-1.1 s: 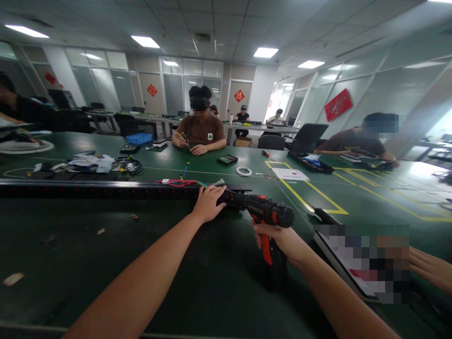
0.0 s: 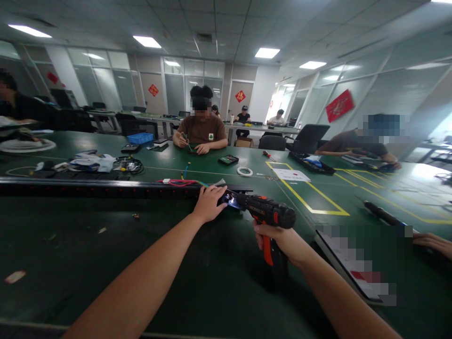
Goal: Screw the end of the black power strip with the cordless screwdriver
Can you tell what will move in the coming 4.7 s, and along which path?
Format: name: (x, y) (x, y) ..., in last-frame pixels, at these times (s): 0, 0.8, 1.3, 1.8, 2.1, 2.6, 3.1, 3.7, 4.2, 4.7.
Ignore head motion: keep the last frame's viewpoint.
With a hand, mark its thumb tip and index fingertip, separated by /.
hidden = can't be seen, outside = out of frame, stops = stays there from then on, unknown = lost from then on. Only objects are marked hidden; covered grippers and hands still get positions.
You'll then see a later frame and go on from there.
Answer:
right hand: (254, 228)/(256, 229) (255, 228)/(256, 229) (254, 228)/(256, 229) (254, 228)/(257, 229) (255, 228)/(256, 229) (255, 228)/(256, 229) (255, 229)/(255, 229) (254, 227)/(250, 222) (253, 228)/(249, 223) (256, 231)/(255, 230)

